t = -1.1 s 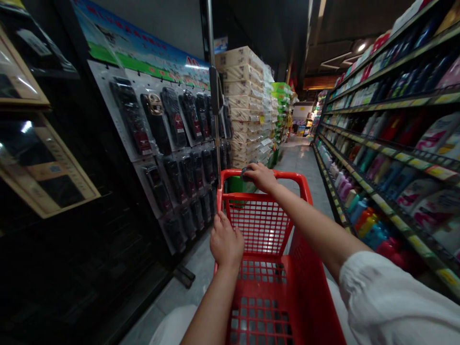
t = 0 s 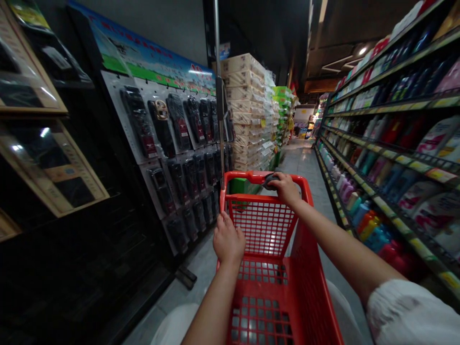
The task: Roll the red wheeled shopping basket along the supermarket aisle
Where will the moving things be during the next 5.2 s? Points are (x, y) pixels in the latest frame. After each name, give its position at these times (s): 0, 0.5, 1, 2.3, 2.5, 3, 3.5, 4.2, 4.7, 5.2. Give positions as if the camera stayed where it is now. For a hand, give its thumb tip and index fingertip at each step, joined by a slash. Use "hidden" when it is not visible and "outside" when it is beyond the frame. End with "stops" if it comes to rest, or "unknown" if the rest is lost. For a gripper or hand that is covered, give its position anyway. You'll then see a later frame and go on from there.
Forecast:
red wheeled shopping basket: (267, 264) (263, 261) (262, 258) (270, 272) (271, 272) (269, 270) (270, 271) (270, 273) (270, 273) (274, 271)
gray and yellow cleaning cloth: (271, 181) (256, 176) (237, 173) (234, 196) (234, 203) (231, 187) (227, 208) (227, 237) (226, 268) (239, 228)
left hand: (235, 228)/(223, 212) (232, 227)/(222, 212) (234, 228)/(224, 212) (230, 225)/(224, 214) (230, 224)/(224, 213) (228, 224)/(223, 213) (204, 221)/(214, 215) (199, 221)/(218, 215) (196, 220)/(220, 217) (219, 219)/(222, 214)
right hand: (276, 186)/(266, 184) (258, 177)/(251, 175) (235, 171)/(232, 173) (231, 202)/(225, 196) (230, 214)/(223, 205) (226, 199)/(220, 197) (233, 224)/(217, 220) (229, 242)/(218, 242) (226, 270)/(220, 273) (237, 218)/(234, 210)

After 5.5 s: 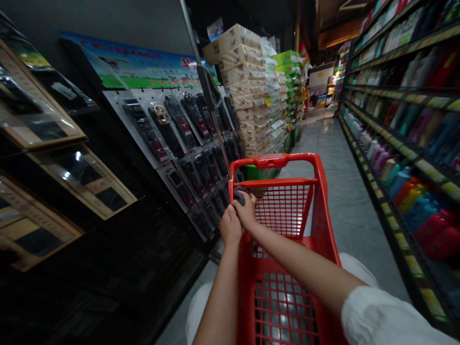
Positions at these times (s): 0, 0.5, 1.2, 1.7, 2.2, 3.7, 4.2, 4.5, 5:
red wheeled shopping basket: (282, 249) (282, 250) (287, 248) (287, 246) (288, 245) (276, 252) (272, 253) stops
gray and yellow cleaning cloth: (241, 197) (246, 224) (240, 210) (244, 228) (249, 246) (259, 179) (243, 183) (275, 177) (309, 169)
left hand: (231, 207)/(235, 205) (228, 206)/(236, 208) (226, 206)/(235, 205) (226, 205)/(234, 206) (225, 205)/(232, 203) (233, 216)/(229, 202) stops
right hand: (237, 200)/(240, 191) (240, 221)/(242, 217) (237, 215)/(237, 200) unknown

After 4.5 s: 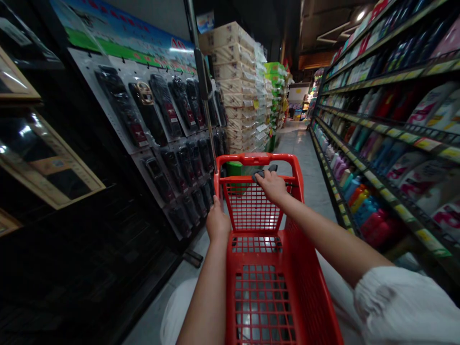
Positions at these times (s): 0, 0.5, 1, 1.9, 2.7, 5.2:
gray and yellow cleaning cloth: (263, 174) (292, 169) (297, 177) (295, 193) (291, 207) hidden
right hand: (263, 181)/(257, 176) (294, 176)/(288, 176) (299, 187)/(290, 179) (297, 203)/(290, 201) (292, 215)/(287, 213) unknown

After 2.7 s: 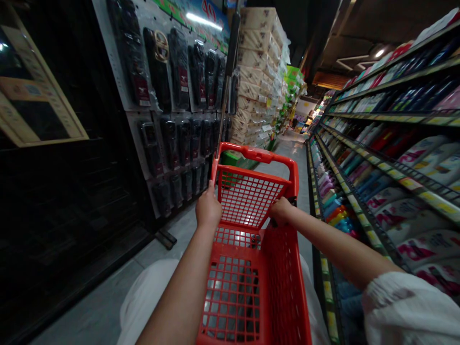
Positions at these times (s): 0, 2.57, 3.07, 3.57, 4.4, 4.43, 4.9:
gray and yellow cleaning cloth: (280, 210) hidden hidden hidden (219, 235) (221, 235) (243, 233)

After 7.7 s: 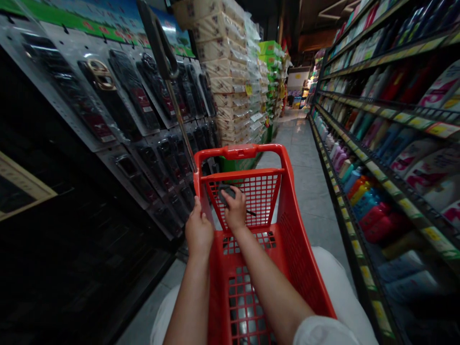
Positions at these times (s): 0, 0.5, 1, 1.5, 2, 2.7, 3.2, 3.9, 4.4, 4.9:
red wheeled shopping basket: (250, 244) (250, 244) (248, 244) (248, 245) (250, 245) (249, 245) (249, 249) (249, 252) (247, 253) (245, 253)
gray and yellow cleaning cloth: (227, 195) (259, 188) (271, 186) (269, 195) (267, 214) (252, 186) (253, 189) (219, 212) (212, 197) (215, 213)
right hand: (234, 205)/(227, 190) (254, 197)/(260, 180) (267, 200)/(272, 180) (265, 200)/(277, 190) (264, 214)/(278, 208) (247, 200)/(248, 183) (251, 203)/(253, 184) (223, 219)/(212, 211) (216, 204)/(205, 196) (224, 219)/(213, 213)

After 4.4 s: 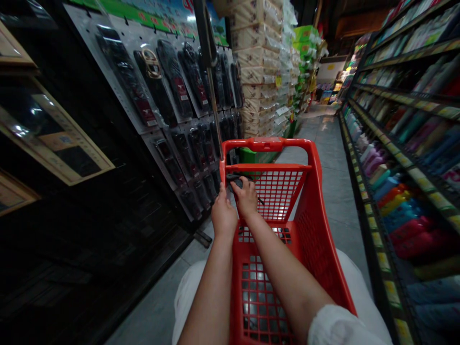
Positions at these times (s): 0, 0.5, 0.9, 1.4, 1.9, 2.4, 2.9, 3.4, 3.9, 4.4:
gray and yellow cleaning cloth: (236, 184) (237, 199) (279, 185) (244, 190) (277, 193) (273, 201) (242, 208) (285, 212) (288, 203) (277, 194)
right hand: (239, 191)/(229, 182) (245, 206)/(235, 199) (278, 198)/(276, 183) (251, 205)/(239, 190) (272, 205)/(276, 189) (274, 214)/(268, 199) (250, 219)/(239, 207) (282, 213)/(294, 207) (281, 210)/(292, 201) (271, 195)/(288, 191)

